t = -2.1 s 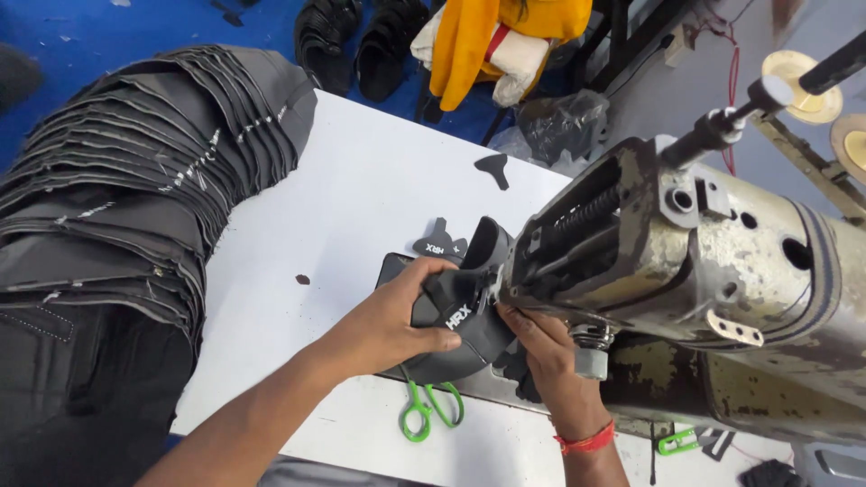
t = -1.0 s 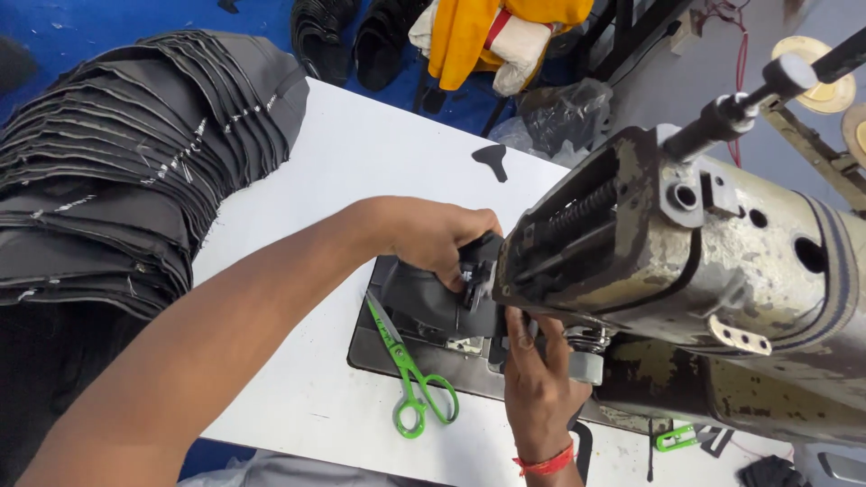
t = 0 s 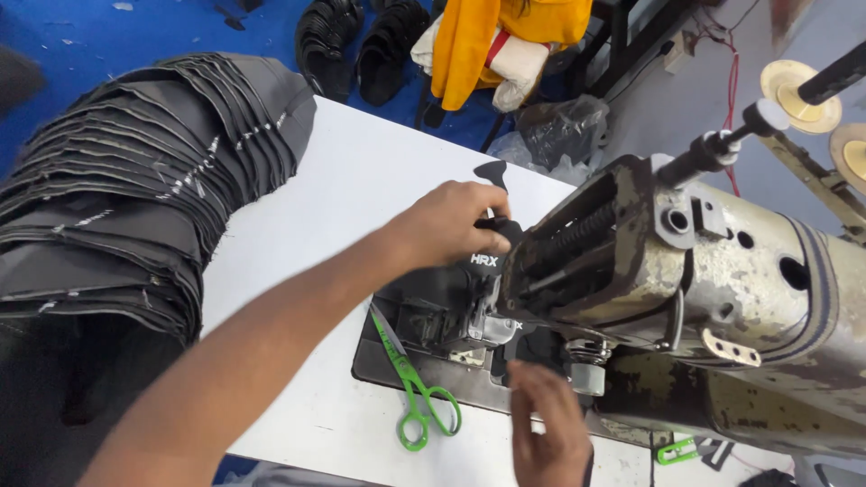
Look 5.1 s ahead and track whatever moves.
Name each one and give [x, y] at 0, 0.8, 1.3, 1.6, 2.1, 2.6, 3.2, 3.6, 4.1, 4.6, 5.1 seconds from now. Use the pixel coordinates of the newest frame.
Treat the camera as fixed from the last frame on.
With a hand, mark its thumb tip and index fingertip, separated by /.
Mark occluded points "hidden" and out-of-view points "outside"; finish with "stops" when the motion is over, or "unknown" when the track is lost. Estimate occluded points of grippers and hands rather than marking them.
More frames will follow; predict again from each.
black shoe upper with HRX logo: [457, 271] [465, 264] [465, 264] [465, 264] [465, 264] [457, 281] [443, 286] [435, 276] [429, 276] [425, 275] [422, 273]
small black T-shaped patch: [492, 172] [492, 172] [492, 172] [492, 172] [492, 172] [492, 172] [500, 196] hidden hidden hidden [667, 480]
left hand: [505, 249]/[498, 224] [448, 268]/[427, 274] unknown
right hand: [519, 387]/[517, 369] [444, 422]/[443, 407] [444, 423]/[443, 404] [442, 422]/[441, 403] [462, 423]/[463, 408] [528, 314]/[536, 305] [501, 246]/[508, 233] [481, 288]/[484, 276] [465, 270]/[467, 260] [497, 303]/[499, 292] [605, 440]/[655, 440]

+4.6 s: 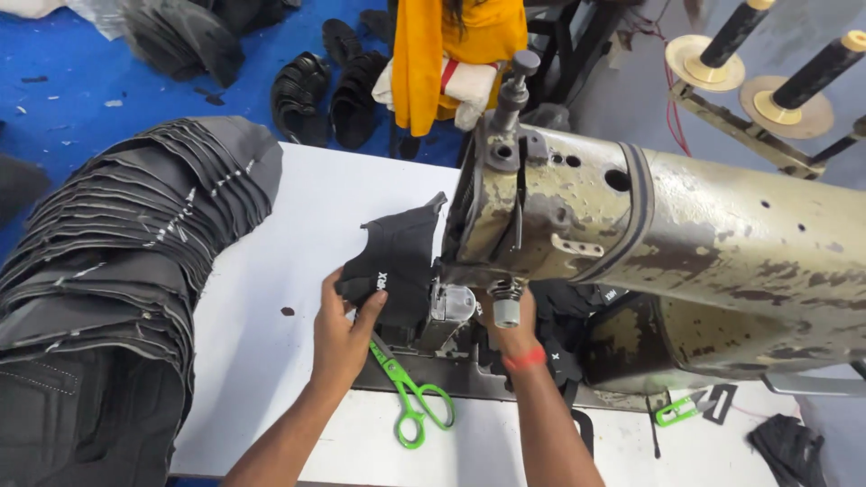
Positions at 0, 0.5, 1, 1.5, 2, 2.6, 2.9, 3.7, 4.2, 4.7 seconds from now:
bunch of black fabric patches: hidden [567, 299] [562, 290] [555, 298] [597, 405] [622, 412] [631, 428] stops
black HRX logo patches: [483, 310] [483, 310] [483, 310] [483, 310] [483, 310] hidden hidden [484, 312] [612, 399] [610, 400]
left hand: [383, 293]/[359, 268] [379, 296]/[335, 259] [352, 366]/[342, 342] [356, 366]/[349, 346] [355, 367]/[345, 341] stops
right hand: [480, 291]/[481, 280] [598, 397]/[643, 387] [522, 306]/[549, 280] [559, 286]/[553, 285] [591, 432]/[621, 390] [588, 427]/[629, 391] [556, 402]/[574, 366] [502, 341]/[476, 303] [612, 427]/[618, 388] [605, 410]/[649, 399]

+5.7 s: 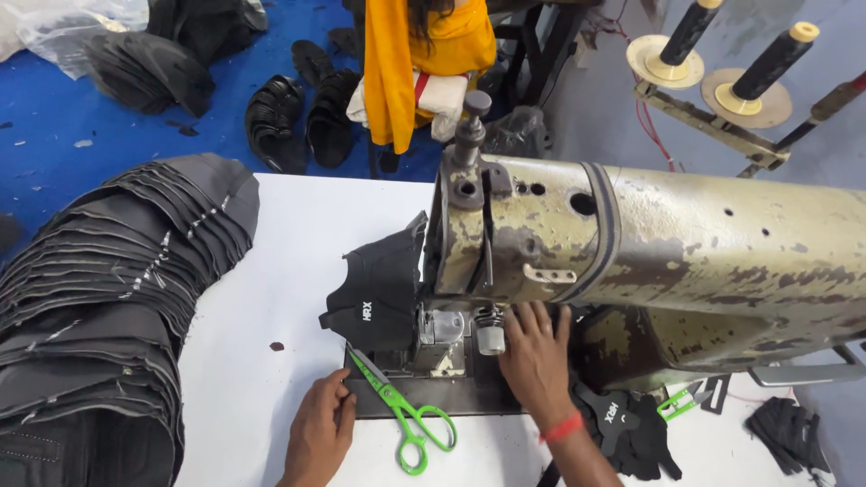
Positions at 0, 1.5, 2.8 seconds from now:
black shoe upper: [81, 446] [81, 446] outside
left hand: [352, 397]/[344, 370] [349, 405]/[342, 376] outside
right hand: [503, 338]/[510, 307] [525, 322]/[531, 310] [426, 436]/[416, 425]

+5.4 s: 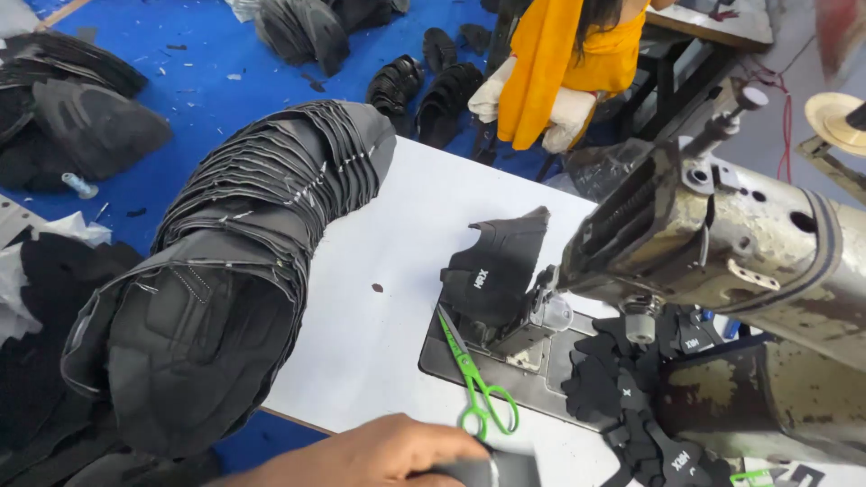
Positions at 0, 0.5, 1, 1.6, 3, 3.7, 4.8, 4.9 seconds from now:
black shoe upper: [494, 472] [537, 430] [539, 430] [533, 438] [522, 449] [519, 452] [520, 445] [519, 428]
black HRX logo patch: hidden [588, 470] [529, 470] [523, 478] [520, 460] [517, 464] [513, 454] [514, 431]
left hand: [456, 484]/[486, 465] outside/[517, 421] [527, 446]/[525, 407] [532, 454]/[523, 428] [529, 432]/[512, 414] [529, 437]/[514, 414] [520, 421]/[509, 403] [519, 403]/[508, 388]

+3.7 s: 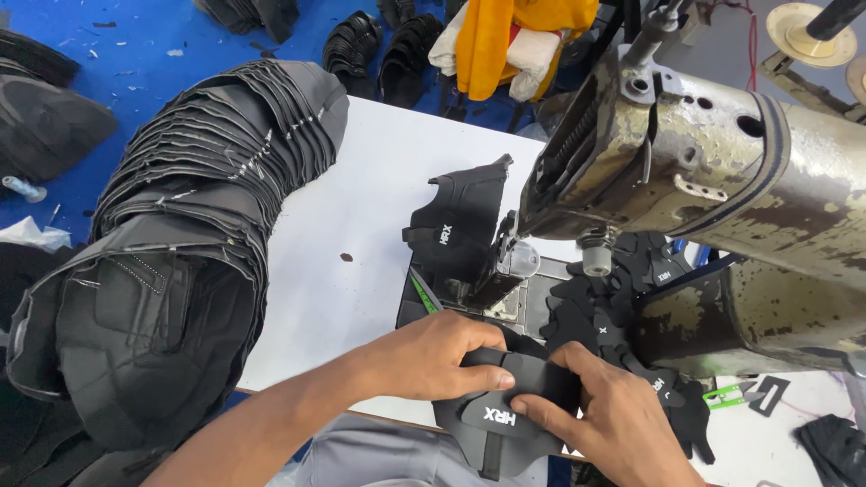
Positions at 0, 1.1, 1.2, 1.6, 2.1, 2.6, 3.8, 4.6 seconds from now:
black shoe upper: [503, 402] [502, 393] [500, 377] [494, 308] [492, 294] [491, 290] [483, 284] [483, 285]
black HRX logo patch: [501, 413] [495, 404] [495, 382] [495, 309] [494, 291] [492, 287] [481, 281] [481, 282]
left hand: [508, 385]/[495, 366] [497, 371]/[488, 355] [496, 353]/[486, 341] [491, 277]/[485, 283] [489, 260]/[485, 269] [489, 257]/[493, 261] [481, 284]/[461, 241] [485, 286]/[461, 247]
right hand: [518, 401]/[555, 363] [517, 393]/[551, 356] [513, 374]/[549, 336] [512, 303]/[545, 265] [509, 276]/[524, 253] [506, 274]/[524, 249] [553, 281]/[509, 259] [539, 300]/[511, 275]

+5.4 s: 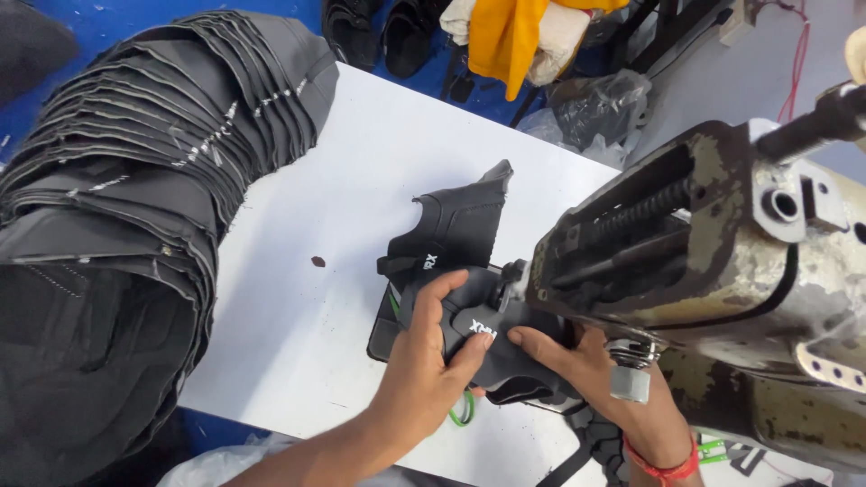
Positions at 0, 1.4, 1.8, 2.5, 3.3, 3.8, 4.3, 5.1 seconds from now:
black shoe upper with HRX logo: [452, 233] [452, 233] [452, 233] [452, 233] [452, 233] [452, 233] [452, 233] [336, 221]
black shoe upper: [487, 333] [506, 331] [504, 324] [508, 316] [496, 307] [489, 307] [483, 337] [483, 337]
black HRX logo patch: [483, 326] [492, 271] [510, 265] [498, 266] [479, 275] [479, 279] [493, 316] [493, 316]
green-handled scissors: [460, 406] [460, 406] [460, 406] [460, 406] [460, 406] [460, 406] [460, 406] [411, 420]
left hand: [489, 339]/[465, 275] [494, 312]/[501, 266] [494, 307]/[503, 262] [494, 301]/[491, 266] [492, 292]/[477, 270] [493, 295]/[475, 276] [429, 265]/[440, 247] [366, 302]/[381, 294]
right hand: [523, 348]/[527, 316] [526, 340]/[539, 309] [522, 336]/[531, 313] [538, 304]/[540, 287] [593, 299]/[592, 288] [620, 281]/[620, 273] [601, 381]/[595, 368] [429, 454]/[430, 455]

